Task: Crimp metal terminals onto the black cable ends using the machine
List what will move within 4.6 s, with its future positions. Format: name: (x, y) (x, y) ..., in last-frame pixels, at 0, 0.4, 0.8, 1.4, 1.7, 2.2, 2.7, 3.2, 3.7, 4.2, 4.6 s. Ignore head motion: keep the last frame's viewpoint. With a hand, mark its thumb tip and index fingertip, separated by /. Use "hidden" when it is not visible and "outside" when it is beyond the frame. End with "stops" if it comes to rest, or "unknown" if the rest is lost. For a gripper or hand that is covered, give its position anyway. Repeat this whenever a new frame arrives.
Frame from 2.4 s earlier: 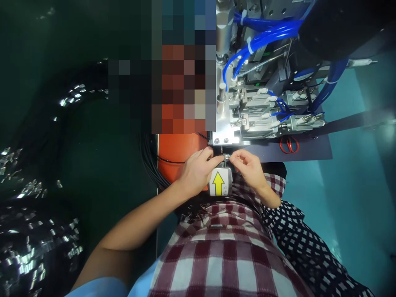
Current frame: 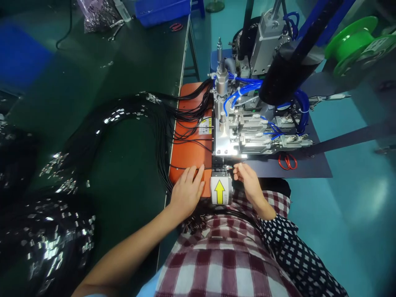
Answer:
black cable: (180, 168) (188, 157) stops
bundle of black cables: (162, 157) (162, 157) (162, 157) (136, 162) (152, 165) (144, 168) (148, 176) (150, 175) (151, 174) (143, 172) (147, 171)
left hand: (202, 181)/(203, 167) (203, 164)/(203, 150) (179, 172)/(189, 170) (146, 181)/(154, 179) (154, 183)/(158, 185) (137, 182)/(152, 176) (136, 184)/(152, 179) (140, 184)/(150, 182) (142, 183)/(156, 178) (142, 179)/(152, 171) (142, 179)/(157, 168)
right hand: (238, 163)/(234, 168) (248, 171)/(246, 175) (257, 175)/(256, 178) (256, 177)/(255, 181) (217, 197)/(214, 198) (177, 206)/(173, 209) (171, 209)/(168, 216) (179, 207)/(179, 196) (204, 169)/(203, 175) (187, 204)/(176, 200) (146, 196)/(152, 199)

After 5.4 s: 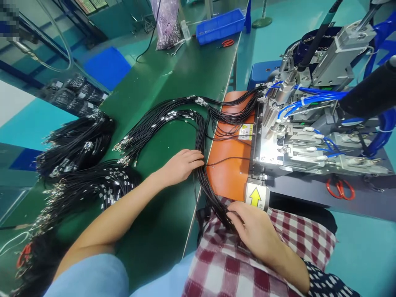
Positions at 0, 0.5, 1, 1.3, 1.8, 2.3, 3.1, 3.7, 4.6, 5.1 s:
black cable: hidden hidden (216, 178) (233, 179) (213, 188) (220, 184) stops
left hand: (193, 164)/(205, 165) (199, 162)/(204, 165) (197, 147)/(203, 150) (224, 178)/(228, 178) (250, 197)/(250, 196) (271, 189)/(273, 192) (272, 190)/(269, 194) (276, 202)/(268, 205) (271, 189)/(269, 190) (270, 191)/(262, 192)
right hand: (231, 212)/(227, 214) (220, 213)/(218, 219) (230, 212)/(226, 193) (254, 198)/(243, 194) (264, 197)/(257, 203) (284, 186)/(277, 192) (277, 189)/(272, 191) (271, 191)/(270, 195) (267, 192)/(268, 198) (267, 196)/(266, 199)

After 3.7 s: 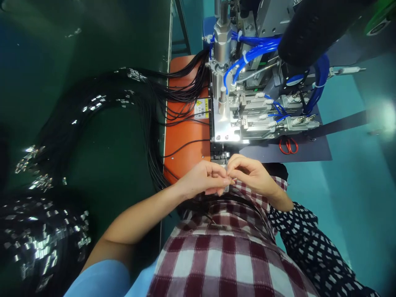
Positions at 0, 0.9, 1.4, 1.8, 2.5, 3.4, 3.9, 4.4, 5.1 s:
left hand: (235, 180)/(230, 184) (229, 168)/(229, 168) (229, 171)/(222, 173) (231, 173)/(224, 175) (234, 171)/(227, 172) (233, 172)/(225, 172) (232, 172)/(226, 172) (230, 168)/(223, 172) (231, 168)/(227, 172)

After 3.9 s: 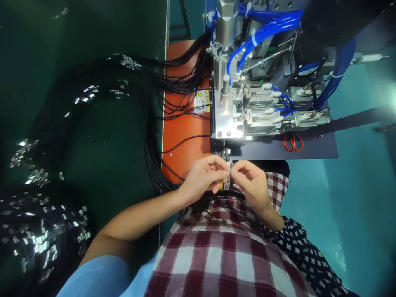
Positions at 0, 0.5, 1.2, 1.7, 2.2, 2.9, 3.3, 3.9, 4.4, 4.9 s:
black cable: (176, 175) (177, 175) (177, 175) (174, 170) (174, 172) (175, 171) (175, 170) (174, 172) (175, 172) (175, 166)
left hand: (234, 172)/(227, 171) (231, 167)/(224, 171) (233, 167)/(228, 171) (232, 156)/(226, 161) (231, 157)/(224, 164) (231, 158)/(225, 164) (231, 158)/(224, 164) (232, 159)/(224, 166) (233, 165)/(229, 168) (218, 154)/(226, 152)
right hand: (231, 171)/(233, 174) (231, 171)/(233, 175) (233, 170)/(235, 171) (232, 163)/(232, 165) (230, 165)/(229, 168) (230, 163)/(230, 165) (229, 163)/(230, 166) (231, 163)/(229, 165) (232, 165)/(233, 170) (233, 150)/(234, 154)

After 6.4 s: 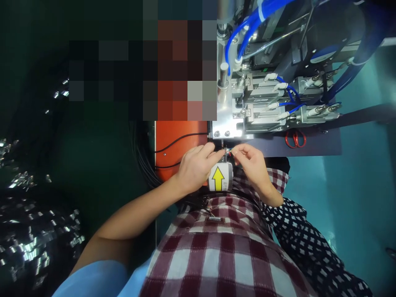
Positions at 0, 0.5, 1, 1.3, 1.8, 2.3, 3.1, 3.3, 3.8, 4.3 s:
left hand: (219, 157)/(223, 151) (218, 156)/(222, 151) (217, 156)/(222, 151) (218, 156)/(222, 151) (215, 154)/(222, 151) (215, 153)/(216, 151) (214, 155)/(221, 153) (215, 155)/(221, 152) (212, 161)/(220, 150) (206, 154)/(211, 154)

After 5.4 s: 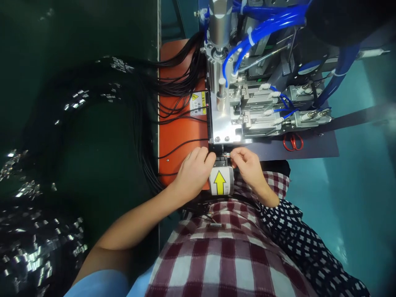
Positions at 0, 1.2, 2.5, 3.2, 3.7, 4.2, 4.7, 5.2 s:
black cable: (171, 174) (175, 172) (169, 164) (191, 128) (179, 134) stops
black cable: hidden hidden hidden hidden hidden hidden (191, 178) (173, 180)
bundle of black cables: (145, 150) (145, 150) (145, 150) (145, 150) (145, 150) (139, 157) (140, 149) (140, 149)
left hand: (205, 161)/(210, 162) (223, 165)/(225, 159) (194, 176)/(191, 158) (178, 151)/(188, 146) (137, 168)/(154, 165) (124, 168)/(144, 162) (174, 176)/(179, 164) (225, 181)/(229, 178)
right hand: (230, 153)/(232, 157) (230, 152)/(232, 158) (230, 151)/(231, 157) (259, 160)/(257, 160) unknown

